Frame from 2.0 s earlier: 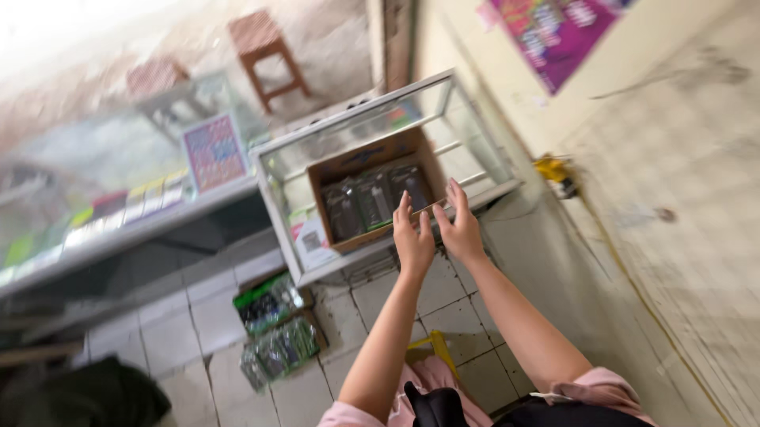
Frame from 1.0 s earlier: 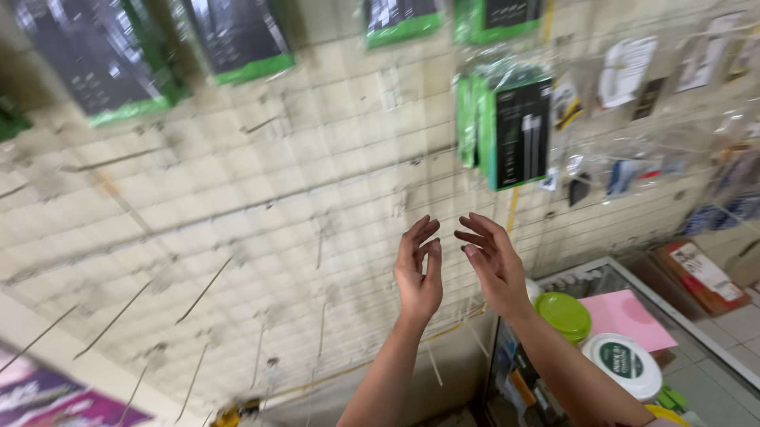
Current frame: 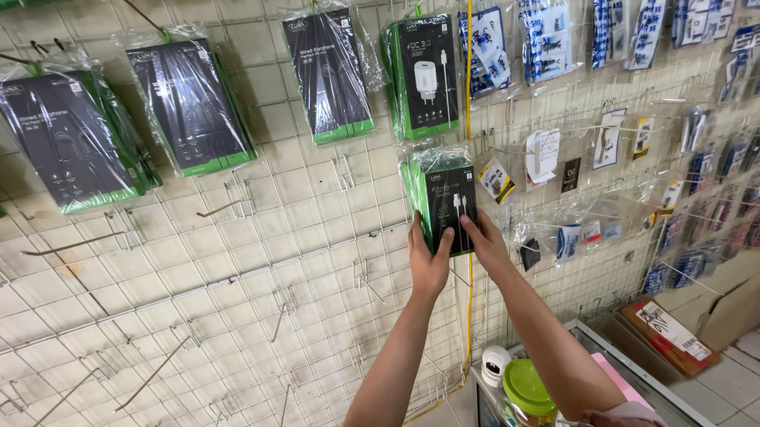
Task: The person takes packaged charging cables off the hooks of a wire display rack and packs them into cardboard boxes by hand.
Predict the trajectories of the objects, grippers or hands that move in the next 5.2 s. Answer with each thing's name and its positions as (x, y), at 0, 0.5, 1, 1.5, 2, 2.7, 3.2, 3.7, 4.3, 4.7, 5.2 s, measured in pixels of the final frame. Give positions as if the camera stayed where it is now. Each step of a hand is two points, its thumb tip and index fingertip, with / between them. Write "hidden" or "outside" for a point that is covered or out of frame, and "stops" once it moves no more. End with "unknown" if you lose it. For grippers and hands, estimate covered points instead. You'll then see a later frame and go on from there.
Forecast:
bunch of black and green cable packages: (446, 206) (457, 206) (471, 207) (456, 240) (290, 359) outside outside outside outside stops
left hand: (450, 231)/(414, 214) (451, 226)/(423, 207) (415, 212)/(431, 200) (400, 251)/(413, 228) (296, 424)/(240, 399) outside outside outside outside outside (322, 327)/(313, 301)
right hand: (465, 219)/(461, 208) (472, 212)/(461, 206) (490, 210)/(477, 205) (473, 248)/(464, 231) (310, 376)/(301, 344) outside outside outside outside outside (359, 316)/(358, 284)

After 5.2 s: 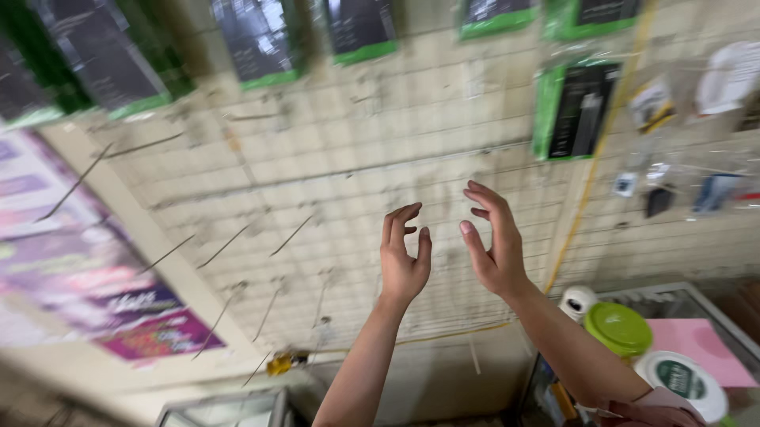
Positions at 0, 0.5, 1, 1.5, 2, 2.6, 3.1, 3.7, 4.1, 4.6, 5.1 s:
bunch of black and green cable packages: (578, 110) (599, 91) (602, 94) (639, 102) (678, 105) (572, 184) (289, 311) outside outside outside outside
left hand: (423, 228)/(418, 203) (592, 136)/(586, 105) (681, 62)/(661, 26) (704, 18)/(682, 23) (637, 15)/(616, 12) (535, 188)/(517, 155) (294, 329)/(253, 308) outside outside outside outside
right hand: (464, 223)/(469, 192) (588, 119)/(621, 93) (579, 103)/(588, 83) (633, 78)/(626, 65) (695, 72)/(675, 65) (575, 162)/(574, 138) (309, 315)/(303, 273) outside outside outside outside

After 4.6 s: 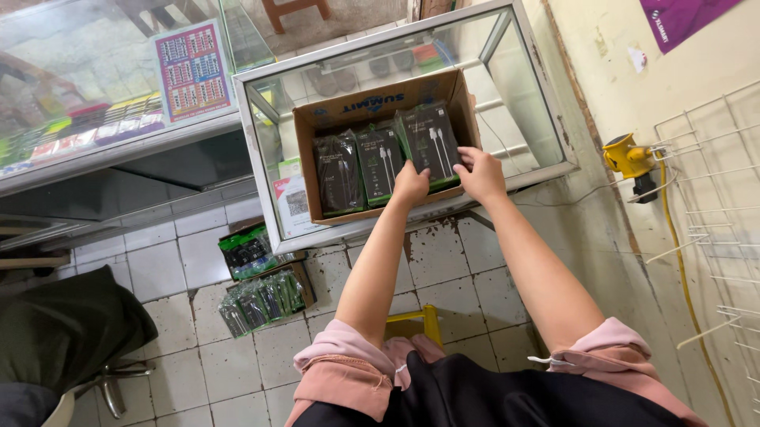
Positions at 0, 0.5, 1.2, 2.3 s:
bunch of black and green cable packages: (429, 145) (443, 156) hidden hidden
left hand: (428, 167)/(410, 158) (481, 207)/(463, 176) unknown
right hand: (456, 166)/(460, 147) (502, 207)/(506, 177) unknown

